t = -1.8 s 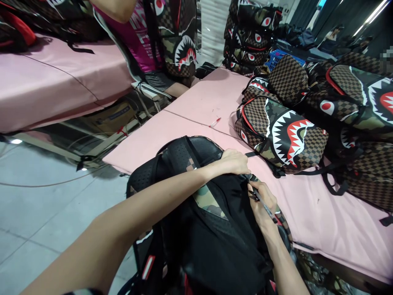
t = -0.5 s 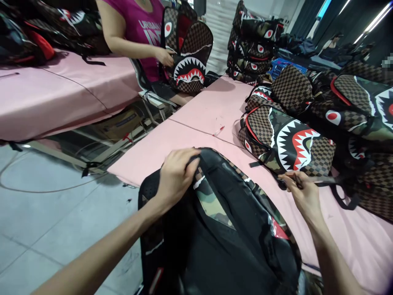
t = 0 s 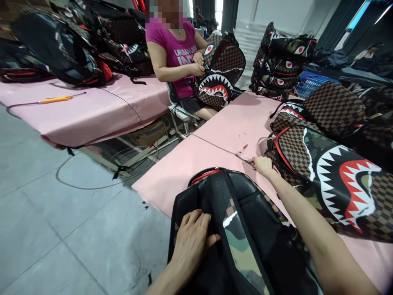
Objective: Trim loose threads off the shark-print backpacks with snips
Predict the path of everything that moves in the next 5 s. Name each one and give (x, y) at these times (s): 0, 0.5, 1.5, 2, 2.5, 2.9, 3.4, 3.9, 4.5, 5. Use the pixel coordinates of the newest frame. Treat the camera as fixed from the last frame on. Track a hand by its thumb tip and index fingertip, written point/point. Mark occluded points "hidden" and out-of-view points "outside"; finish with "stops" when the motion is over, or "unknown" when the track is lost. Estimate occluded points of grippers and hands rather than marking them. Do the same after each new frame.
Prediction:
shark-print checkered backpack: (239, 238) (245, 241) outside outside outside outside (300, 286) (295, 271) (297, 267) (307, 274)
thin gray pen-like tool: (249, 161) (255, 153) stops
left hand: (215, 230)/(210, 223) (234, 212)/(230, 203) outside outside/(213, 268) (257, 233)/(254, 203) (254, 194)/(249, 188) (257, 181)/(249, 183) (315, 200)/(318, 201) (316, 196)/(314, 200) (354, 201)/(347, 204)
right hand: (252, 164)/(253, 163) (278, 191)/(280, 199) outside outside outside outside/(374, 282) outside/(371, 267) outside/(381, 248) outside/(380, 261) outside

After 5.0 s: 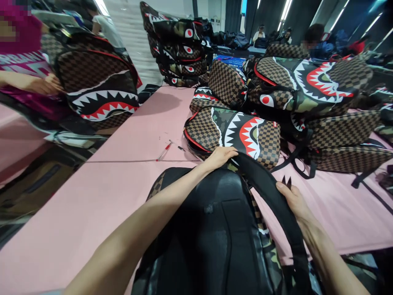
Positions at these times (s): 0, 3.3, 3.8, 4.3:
shark-print checkered backpack: (212, 234) outside outside outside
black thread snips: (287, 184) hidden hidden outside
left hand: (238, 153)/(238, 157) outside unknown

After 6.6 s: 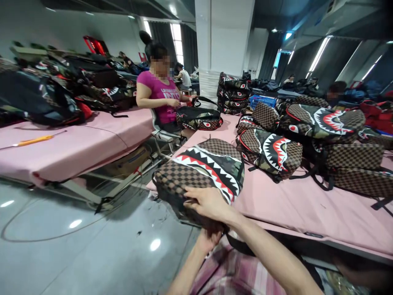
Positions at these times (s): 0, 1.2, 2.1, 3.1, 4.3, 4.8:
shark-print checkered backpack: (200, 179) (193, 165) stops
shark-print checkered backpack: (270, 152) (277, 162) (275, 191) (274, 192) (266, 162) (264, 213)
black thread snips: hidden hidden (320, 251) (321, 247) (340, 203) (311, 259)
left hand: (215, 222)/(216, 219) (254, 210)/(252, 211) (238, 199)/(242, 198) unknown
right hand: (191, 203)/(186, 197) (289, 181)/(290, 187) (316, 245)/(306, 235) (312, 234)/(313, 246) (328, 196)/(314, 190) (300, 249)/(297, 258)

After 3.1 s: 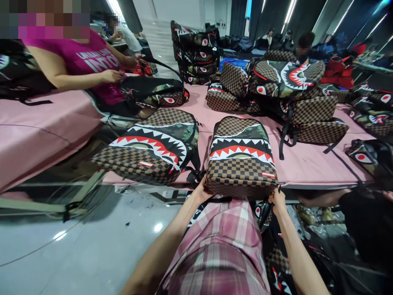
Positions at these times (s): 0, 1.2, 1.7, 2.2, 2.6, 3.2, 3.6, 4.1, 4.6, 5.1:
shark-print checkered backpack: (241, 156) (234, 123) (238, 176) (233, 178) (240, 169) (240, 159) (236, 166) (241, 162) (243, 169) (241, 165)
black thread snips: (279, 190) (291, 150) (272, 201) (263, 188) (257, 177) (254, 173) (257, 158) (259, 159) (262, 161) (250, 170)
right hand: (273, 182)/(274, 191) (276, 146)/(267, 144) (263, 196)/(261, 203) unknown

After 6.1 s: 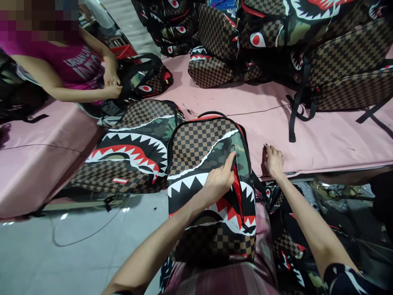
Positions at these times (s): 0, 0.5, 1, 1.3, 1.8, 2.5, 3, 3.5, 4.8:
shark-print checkered backpack: (211, 188) (210, 191) (209, 200) (212, 197) (208, 199) (203, 197) (199, 219) (201, 223) (217, 205)
left hand: (230, 173)/(233, 152) (219, 176)/(221, 156) (229, 196)/(242, 176) (234, 193)/(246, 180) (238, 182)/(244, 168) (168, 126)/(179, 126) (164, 200)/(167, 193) (172, 228)/(181, 227) (217, 196)/(218, 196)
right hand: (266, 153)/(267, 145) (242, 187)/(234, 180) (211, 188)/(205, 180) (203, 185)/(199, 186) (236, 170)/(235, 169) (237, 132)/(235, 126) unknown

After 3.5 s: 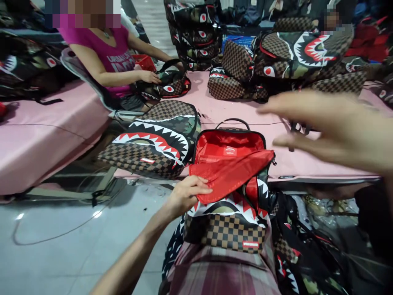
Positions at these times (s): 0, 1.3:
left hand: (206, 194)/(212, 194) (233, 181)/(232, 184)

